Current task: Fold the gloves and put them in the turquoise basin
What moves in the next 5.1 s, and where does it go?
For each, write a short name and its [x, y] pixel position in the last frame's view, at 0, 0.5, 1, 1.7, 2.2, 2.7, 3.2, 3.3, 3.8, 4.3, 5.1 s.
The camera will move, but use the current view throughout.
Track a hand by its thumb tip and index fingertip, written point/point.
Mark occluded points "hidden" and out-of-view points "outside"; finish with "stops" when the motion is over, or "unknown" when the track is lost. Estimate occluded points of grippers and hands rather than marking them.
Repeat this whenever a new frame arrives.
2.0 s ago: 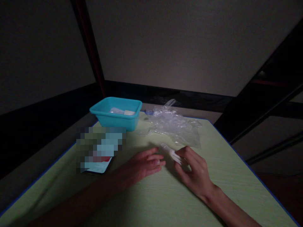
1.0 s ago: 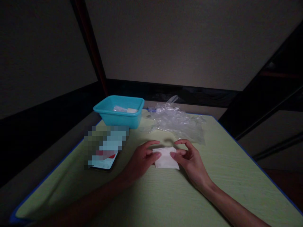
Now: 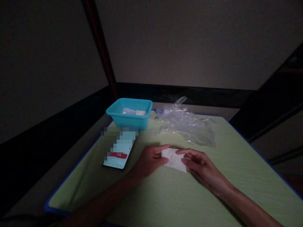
folded white plastic glove: [174, 160] [176, 151] [175, 154] [191, 147] [207, 127] [164, 122] [159, 126] [158, 126] [156, 129] [155, 129] [155, 121]
turquoise plastic basin: [130, 113] [130, 113] [131, 113] [142, 111] [170, 133] [179, 139] [178, 140] [177, 139] [177, 141] [178, 142] [170, 130]
left hand: [168, 161]/[170, 145] [142, 123]/[136, 121] [124, 117]/[124, 116] [126, 114]/[129, 110] [149, 125]/[151, 126] [156, 126]/[158, 129] [157, 126]/[160, 128] [157, 126]/[159, 128] [157, 127]/[159, 131] [158, 129]/[162, 131] [151, 123]/[152, 125]
right hand: [179, 159]/[176, 156] [182, 149]/[179, 146] [181, 152]/[177, 150] [198, 143]/[195, 141] [216, 126]/[212, 119] [174, 122]/[166, 119] [169, 126]/[160, 123] [168, 125]/[159, 124] [161, 127]/[159, 130] [158, 133]/[156, 129] [177, 113]/[169, 112]

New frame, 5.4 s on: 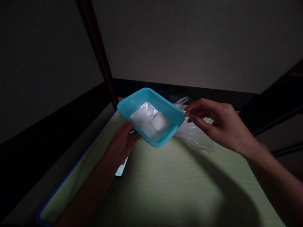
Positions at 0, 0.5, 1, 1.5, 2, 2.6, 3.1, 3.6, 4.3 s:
folded white plastic glove: [141, 118] [122, 112] [124, 114] [128, 114] stops
turquoise plastic basin: [151, 117] [126, 108] [128, 112] [131, 114] stops
clear plastic glove: hidden hidden hidden hidden hidden hidden [179, 135] [171, 147] [184, 220]
left hand: [134, 121]/[137, 120] [119, 116]/[121, 115] [121, 118]/[123, 117] [124, 119]/[125, 118] [166, 157]/[165, 154] [171, 173]/[175, 174] [161, 149]/[162, 143] [159, 154]/[157, 141] [166, 196]/[178, 185]
right hand: [192, 118]/[184, 116] [182, 134]/[176, 135] [183, 141]/[179, 142] [191, 147]/[187, 147] [193, 152]/[190, 149] [177, 134]/[175, 129] [175, 158]/[170, 147] [179, 164]/[176, 162] [179, 135]/[177, 129]

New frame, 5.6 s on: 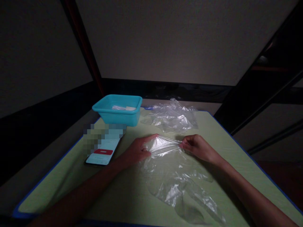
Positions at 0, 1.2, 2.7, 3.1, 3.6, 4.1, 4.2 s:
clear plastic glove: [174, 177] [172, 171] [172, 163] [171, 154] [170, 152] stops
left hand: [149, 155]/[158, 136] [151, 139]/[146, 129] [158, 160]/[166, 151] [157, 159]/[163, 150] stops
right hand: [179, 145]/[186, 150] [181, 138]/[186, 144] [178, 150]/[177, 154] [169, 189]/[167, 185] [166, 170]/[165, 174] [174, 164]/[171, 173] [173, 164]/[170, 174]

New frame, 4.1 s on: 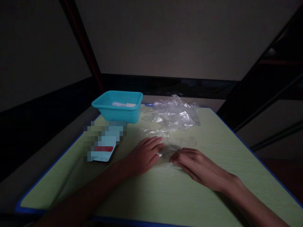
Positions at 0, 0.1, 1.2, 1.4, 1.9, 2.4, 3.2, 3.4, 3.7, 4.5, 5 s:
clear plastic glove: [170, 148] [170, 148] [176, 164] [175, 165] [174, 166] [174, 164] [175, 174] [174, 174] [177, 180] [178, 175] [177, 173]
left hand: [159, 156]/[165, 146] [159, 155]/[164, 146] [158, 156]/[165, 147] [160, 165]/[165, 146] [161, 156]/[163, 140] [161, 158]/[162, 141] [165, 160]/[165, 145] [162, 160]/[162, 143] [171, 177]/[167, 156] [157, 149]/[154, 134] [145, 143]/[147, 144]
right hand: [176, 161]/[172, 170] [175, 161]/[171, 171] [194, 169]/[199, 178] [183, 148]/[180, 149] [159, 161]/[162, 139] [170, 154]/[174, 134] [169, 152]/[162, 141] [170, 151]/[164, 140] [163, 157]/[159, 140] [171, 148]/[170, 133] [176, 145]/[172, 136]

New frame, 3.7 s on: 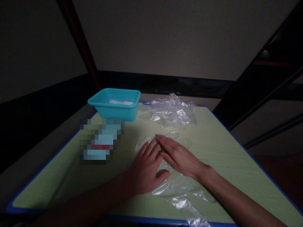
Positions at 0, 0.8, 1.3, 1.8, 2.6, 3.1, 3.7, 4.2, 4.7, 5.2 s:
clear plastic glove: [174, 177] [175, 172] [175, 170] [174, 168] [166, 152] [168, 142] [172, 165] [172, 137] [167, 139] [168, 142]
left hand: [169, 174]/[165, 154] [155, 147]/[152, 133] [143, 141]/[144, 142] [147, 140]/[149, 142] [146, 132]/[151, 133] [145, 138]/[147, 144] [150, 180]/[139, 189] [143, 143]/[141, 149] [133, 147]/[145, 140] [141, 146]/[152, 141]
right hand: [160, 154]/[156, 138] [169, 145]/[167, 131] [173, 143]/[170, 134] [178, 147]/[175, 139] [181, 133]/[181, 135] [201, 144]/[196, 149] [187, 174]/[169, 145] [193, 134]/[191, 123] [192, 130]/[189, 121] [180, 165]/[179, 167]

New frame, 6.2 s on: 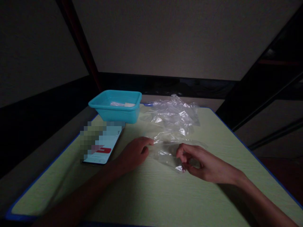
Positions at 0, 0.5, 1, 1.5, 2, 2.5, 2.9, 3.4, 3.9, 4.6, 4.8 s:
clear plastic glove: [171, 148] [168, 153] [167, 158] [171, 171] [179, 180] [181, 181] [181, 181] [182, 180] [182, 179] [174, 183] [173, 182]
left hand: [145, 148]/[154, 145] [147, 149]/[154, 144] [151, 149]/[155, 145] [159, 170]/[165, 148] [165, 181]/[170, 156] [164, 189]/[171, 157] [167, 184]/[171, 156] unknown
right hand: [187, 166]/[181, 163] [196, 151]/[188, 151] [177, 152]/[169, 148] [175, 159]/[167, 150] [170, 160]/[165, 143] [177, 144]/[174, 136] [175, 145]/[177, 146] [179, 140]/[183, 136] [191, 135]/[190, 130] [166, 155]/[165, 138] [171, 148]/[172, 134]

